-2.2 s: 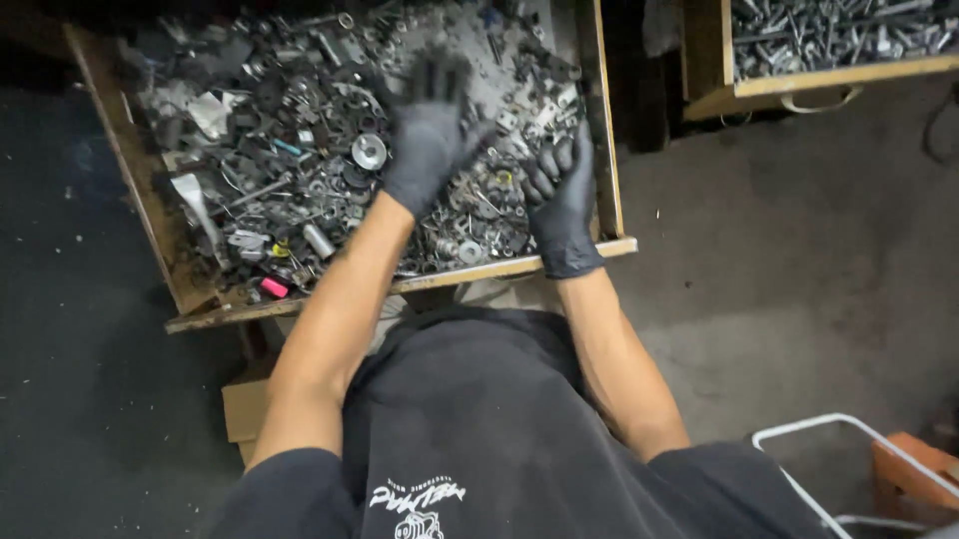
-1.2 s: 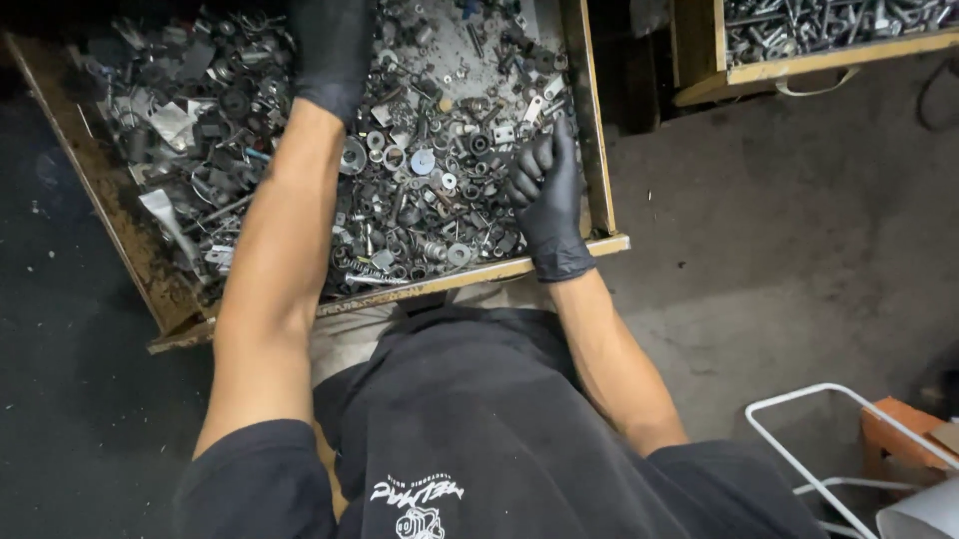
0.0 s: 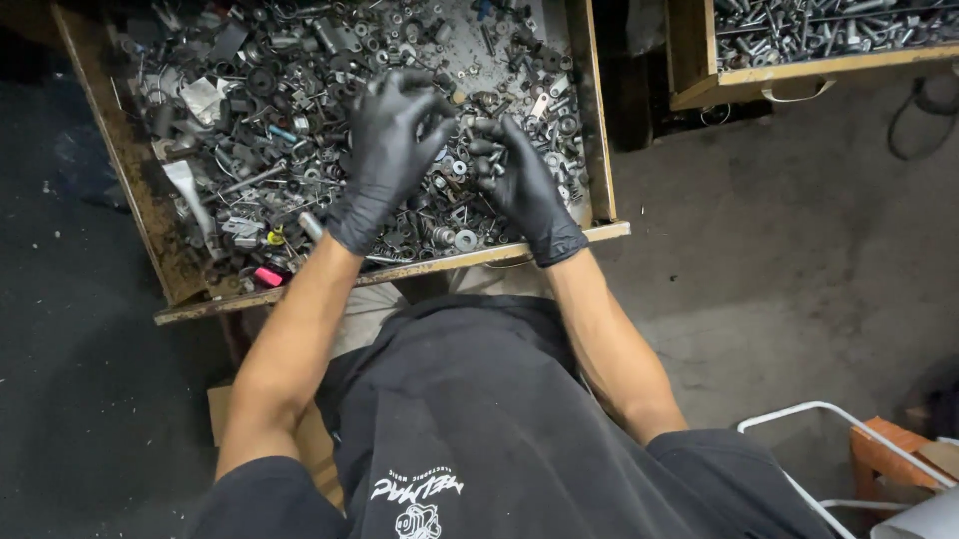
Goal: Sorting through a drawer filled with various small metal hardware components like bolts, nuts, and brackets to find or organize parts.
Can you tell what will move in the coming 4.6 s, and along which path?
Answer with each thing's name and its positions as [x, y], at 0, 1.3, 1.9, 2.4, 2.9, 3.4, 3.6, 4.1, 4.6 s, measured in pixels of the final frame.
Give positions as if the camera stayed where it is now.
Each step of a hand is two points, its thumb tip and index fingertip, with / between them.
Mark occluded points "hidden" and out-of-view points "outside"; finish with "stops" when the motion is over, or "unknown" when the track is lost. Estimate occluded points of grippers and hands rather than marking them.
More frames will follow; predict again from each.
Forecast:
left hand: [454, 121]/[442, 114] [630, 185]/[658, 121] [449, 189]/[423, 128] [397, 141]/[384, 116] [413, 84]/[374, 18] [407, 180]/[379, 133] [394, 163]/[382, 146] [401, 118]/[382, 122] [396, 89]/[393, 107]

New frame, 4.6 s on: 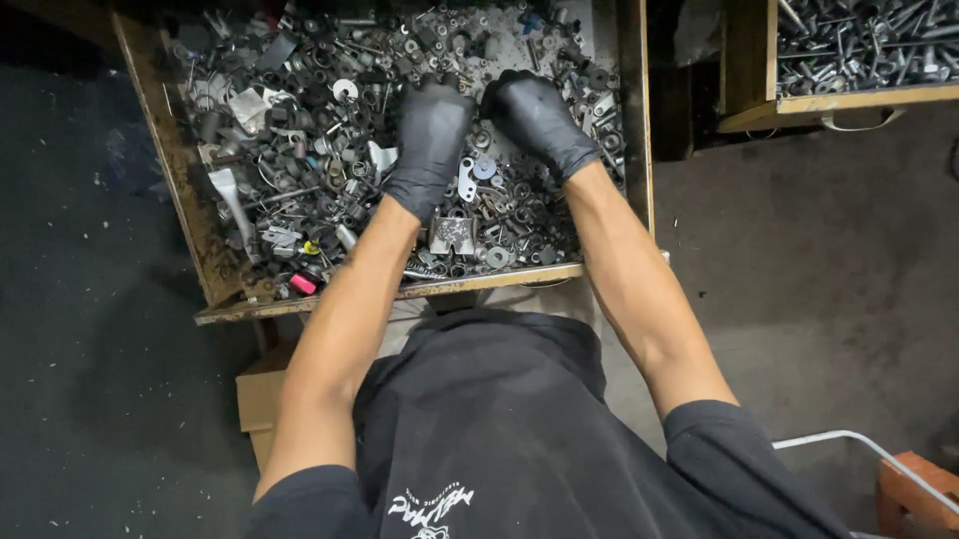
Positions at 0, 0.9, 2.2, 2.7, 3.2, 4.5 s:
left hand: [443, 97]/[439, 115] [440, 113]/[441, 111] [376, 44]/[366, 32] [383, 88]/[386, 58] [382, 76]/[378, 78] [353, 94]/[376, 83]
right hand: [506, 94]/[519, 113] [480, 94]/[463, 81] [506, 60]/[478, 61] [504, 30]/[485, 54] [507, 27]/[494, 49] [492, 30]/[483, 52]

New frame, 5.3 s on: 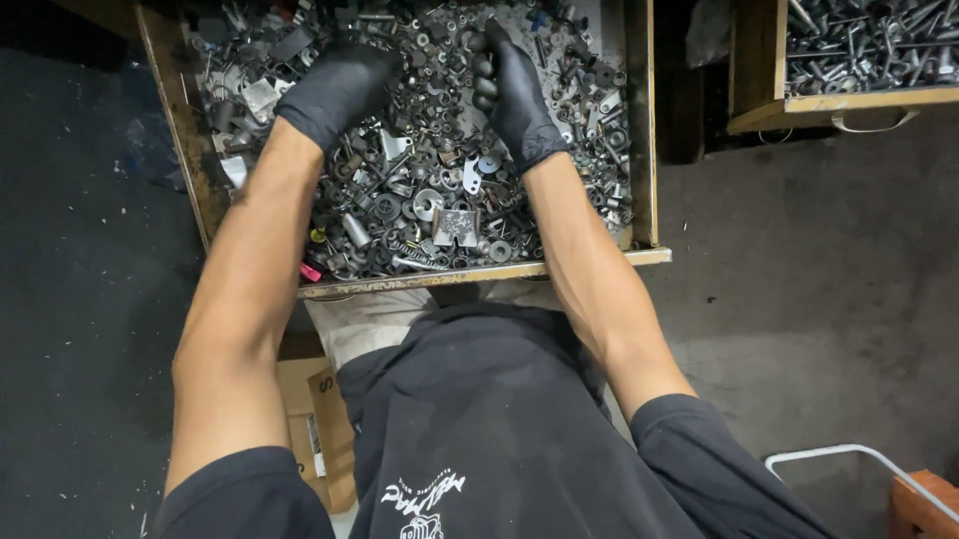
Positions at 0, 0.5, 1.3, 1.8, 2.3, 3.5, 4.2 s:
left hand: [394, 81]/[393, 95] [378, 84]/[389, 83] [539, 116]/[545, 89] [572, 205]/[566, 164] [493, 178]/[480, 136] [387, 44]/[390, 47] [383, 46]/[378, 40]
right hand: [490, 24]/[473, 47] [488, 26]/[464, 44] [549, 47]/[519, 45] [840, 31]/[842, 13] unknown

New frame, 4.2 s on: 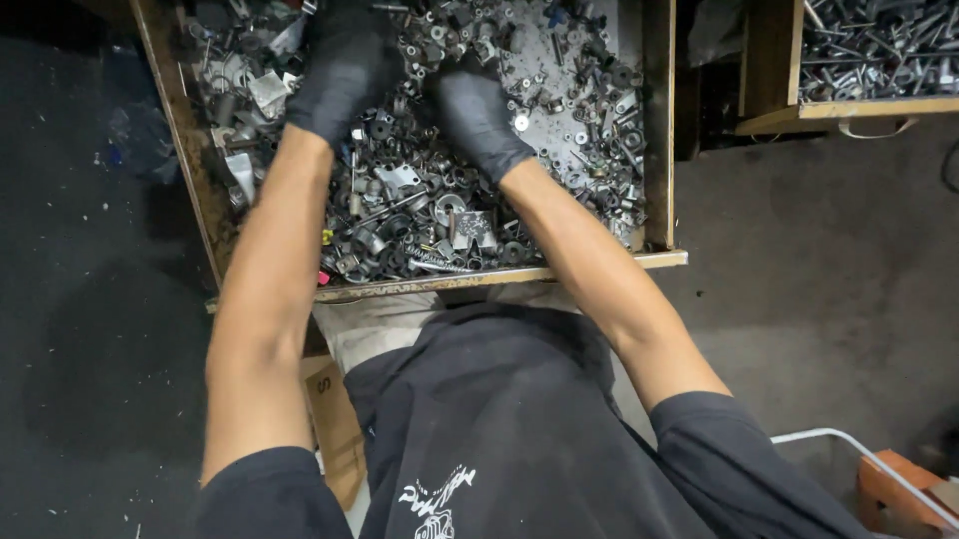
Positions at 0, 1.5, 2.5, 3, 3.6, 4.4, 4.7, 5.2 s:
handful of small steel screws: hidden [466, 125] [572, 140] [556, 134] [563, 136] [572, 139] stops
left hand: [391, 49]/[386, 42] [458, 126]/[451, 113] [473, 93]/[470, 89] [464, 85]/[477, 81] [495, 69]/[513, 75] [498, 84]/[508, 91] [499, 81]/[508, 94] [497, 85]/[513, 97]
right hand: [441, 102]/[430, 111] [468, 120]/[449, 98] [606, 92]/[580, 107] [596, 93]/[558, 92] [608, 103]/[588, 134] [622, 108]/[588, 104] stops

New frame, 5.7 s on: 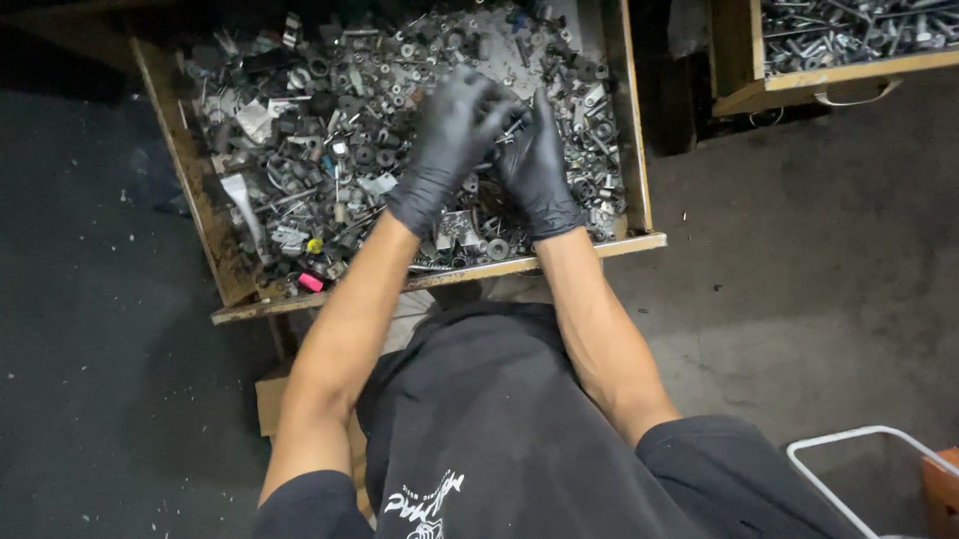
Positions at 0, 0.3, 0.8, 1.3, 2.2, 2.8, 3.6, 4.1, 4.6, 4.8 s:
handful of small steel screws: [508, 135] hidden hidden hidden hidden hidden [543, 142] [521, 128] [536, 137] [539, 132]
left hand: [509, 102]/[500, 94] [475, 105]/[426, 57] [483, 162]/[462, 116] [406, 83]/[408, 75] [431, 72]/[451, 78] [446, 67]/[452, 68] [442, 90]/[455, 91] [503, 88]/[503, 86] [470, 96]/[486, 96] [491, 89]/[491, 84]
right hand: [544, 90]/[508, 92] [593, 98]/[572, 129] [590, 88]/[575, 129] [582, 93]/[564, 129] [576, 92]/[556, 126] [569, 94]/[543, 119] [571, 97]/[547, 107] [557, 92]/[520, 90] [575, 100]/[552, 108] [575, 96]/[546, 96]

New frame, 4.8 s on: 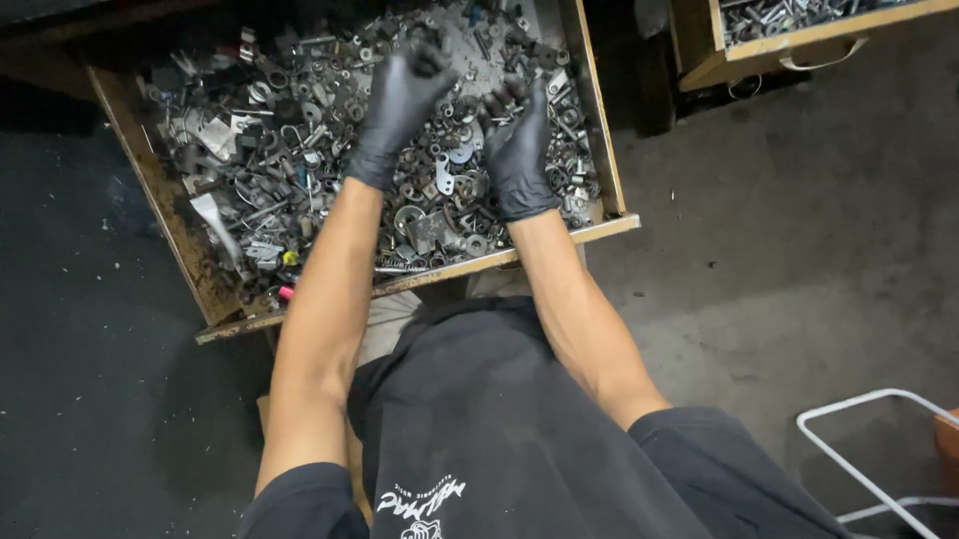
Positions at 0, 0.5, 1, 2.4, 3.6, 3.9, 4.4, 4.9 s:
handful of small steel screws: [506, 118] [508, 118] [509, 118] hidden hidden [504, 121] [486, 124] [466, 127]
left hand: [451, 79]/[451, 74] [424, 113]/[452, 102] [364, 86]/[358, 80] [393, 116]/[408, 102] [409, 135]/[426, 134] [383, 96]/[388, 97] [349, 121]/[365, 115] [428, 74]/[431, 66]
right hand: [539, 78]/[509, 81] [554, 71]/[532, 102] [534, 72]/[507, 78] [552, 73]/[533, 106] [532, 77]/[526, 117] [532, 78]/[497, 87] [532, 79]/[501, 89] [484, 74]/[443, 79]

